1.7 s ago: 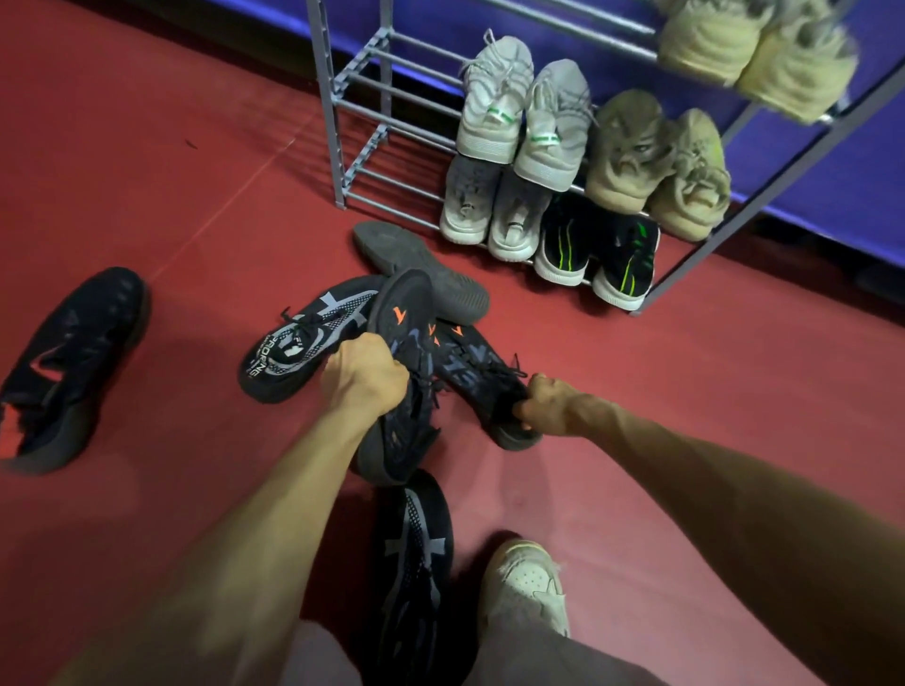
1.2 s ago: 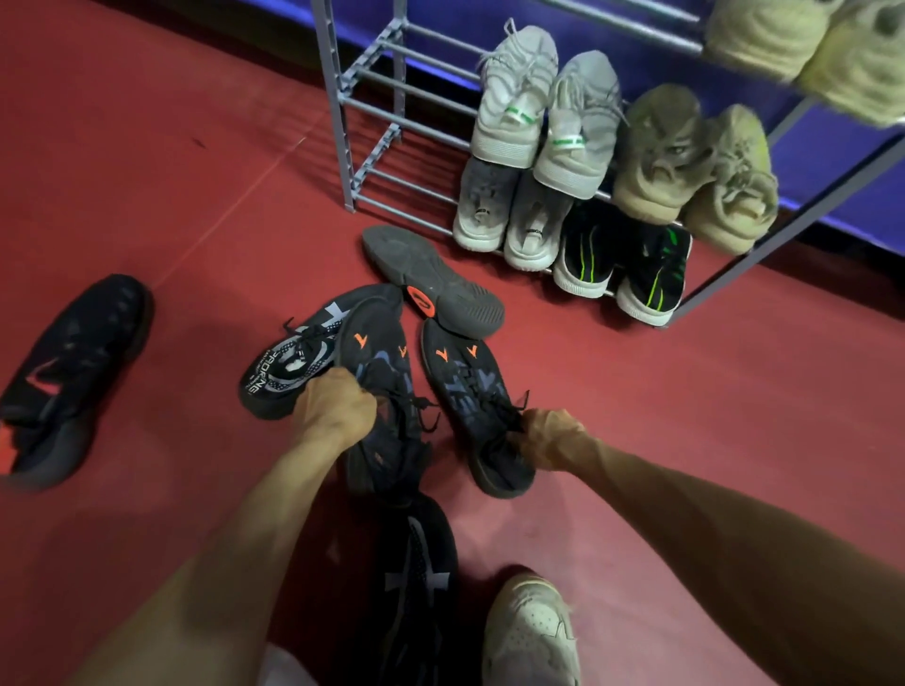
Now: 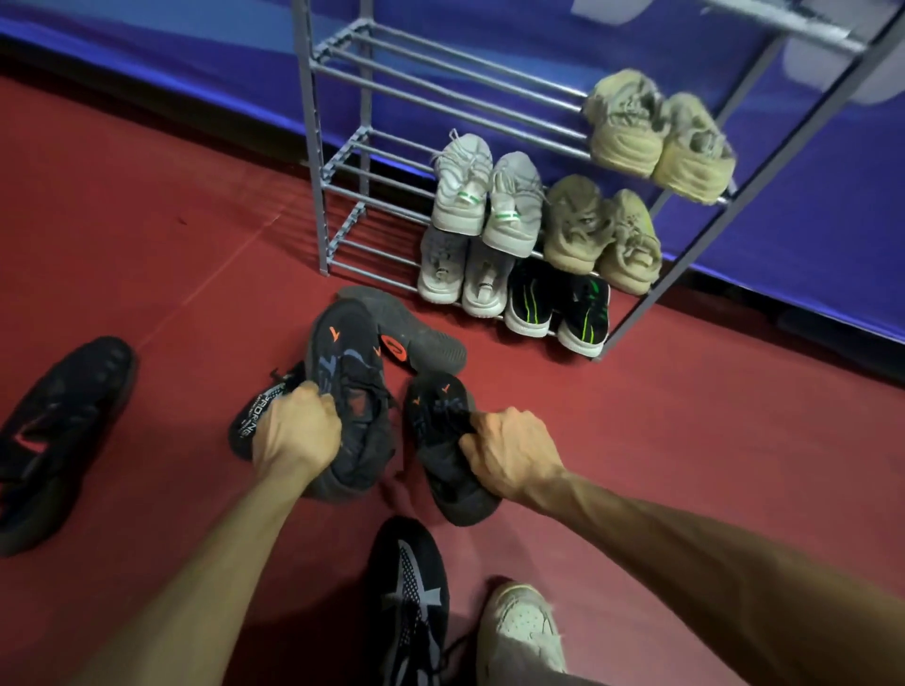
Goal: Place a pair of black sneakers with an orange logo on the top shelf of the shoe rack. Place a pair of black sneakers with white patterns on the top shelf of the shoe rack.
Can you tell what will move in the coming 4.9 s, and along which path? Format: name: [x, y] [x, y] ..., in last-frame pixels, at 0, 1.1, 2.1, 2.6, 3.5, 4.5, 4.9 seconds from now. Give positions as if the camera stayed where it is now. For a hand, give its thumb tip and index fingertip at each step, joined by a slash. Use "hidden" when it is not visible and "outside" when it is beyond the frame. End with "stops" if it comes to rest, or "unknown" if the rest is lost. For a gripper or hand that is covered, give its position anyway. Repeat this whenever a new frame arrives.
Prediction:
black sneaker with orange logo: [348, 396] [464, 80] [474, 98] stops
black sneaker with orange logo: [445, 446] [519, 139] [556, 82] [545, 119] stops
black sneaker with white patterns: [409, 605] [409, 605] [409, 605] [409, 605] [412, 646] [415, 422] [405, 412]
left hand: [317, 392]/[313, 411] outside/[446, 22] [418, 141]/[405, 147] [391, 431]/[390, 444] [392, 538]/[371, 538] [393, 378]/[388, 399] [322, 371]/[314, 373]
right hand: [466, 427]/[482, 432] [591, 82]/[586, 102] [541, 56]/[543, 53] [470, 314]/[474, 297] [482, 412]/[480, 401] [489, 378]/[490, 375] [452, 372]/[445, 371]

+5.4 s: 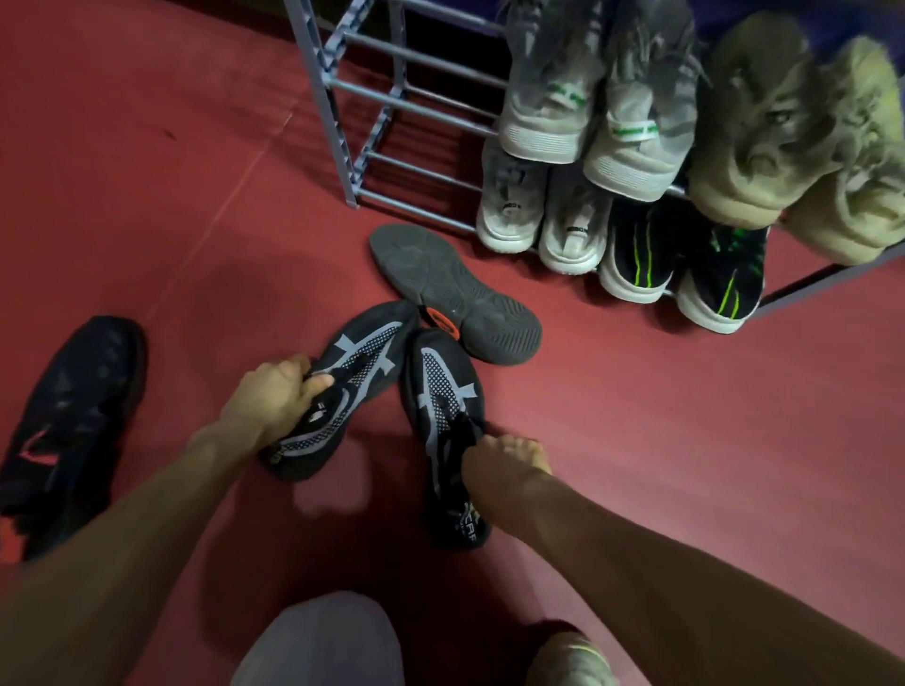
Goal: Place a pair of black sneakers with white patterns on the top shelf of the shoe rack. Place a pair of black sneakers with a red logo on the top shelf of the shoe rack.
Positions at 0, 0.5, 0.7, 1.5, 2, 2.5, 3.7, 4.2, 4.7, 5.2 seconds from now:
black sneaker with white patterns: [339, 389] [346, 428] [342, 370] hidden outside outside hidden hidden hidden hidden
black sneaker with white patterns: [445, 436] [487, 430] [521, 367] hidden hidden hidden hidden hidden hidden hidden
black sneaker with red logo: [71, 431] [71, 431] [71, 431] [71, 431] [71, 431] [71, 431] [71, 431] [71, 431] [64, 442] [96, 449]
black sneaker with red logo: [455, 293] [455, 293] [455, 293] [455, 293] [455, 293] [455, 293] [434, 296] [418, 316] [275, 420] [296, 430]
left hand: [327, 373]/[304, 388] [300, 434]/[306, 439] [271, 388]/[277, 396] unknown
right hand: [484, 463]/[478, 451] [495, 387]/[498, 387] [566, 324]/[561, 313] unknown

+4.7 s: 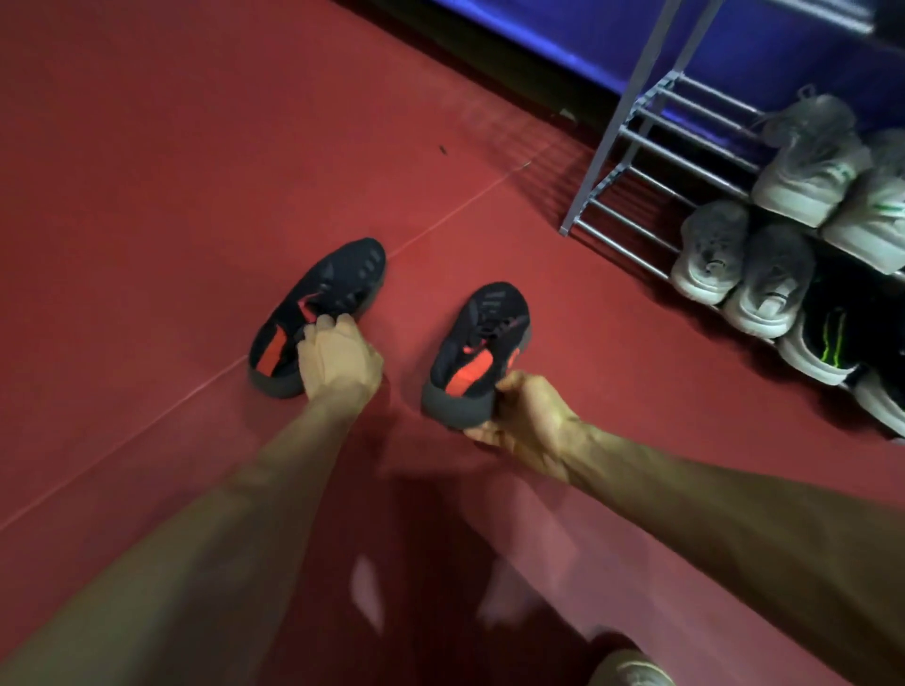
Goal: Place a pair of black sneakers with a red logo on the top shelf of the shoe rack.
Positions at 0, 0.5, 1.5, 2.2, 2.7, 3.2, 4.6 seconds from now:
black sneaker with red logo: [317, 311] [325, 329] [643, 248] hidden hidden outside outside
black sneaker with red logo: [478, 354] [486, 369] [775, 354] hidden hidden outside outside
left hand: [361, 345]/[342, 335] [337, 382]/[331, 362] [731, 290]/[753, 297] unknown
right hand: [494, 388]/[469, 385] [498, 418]/[503, 440] [828, 400]/[821, 421] unknown

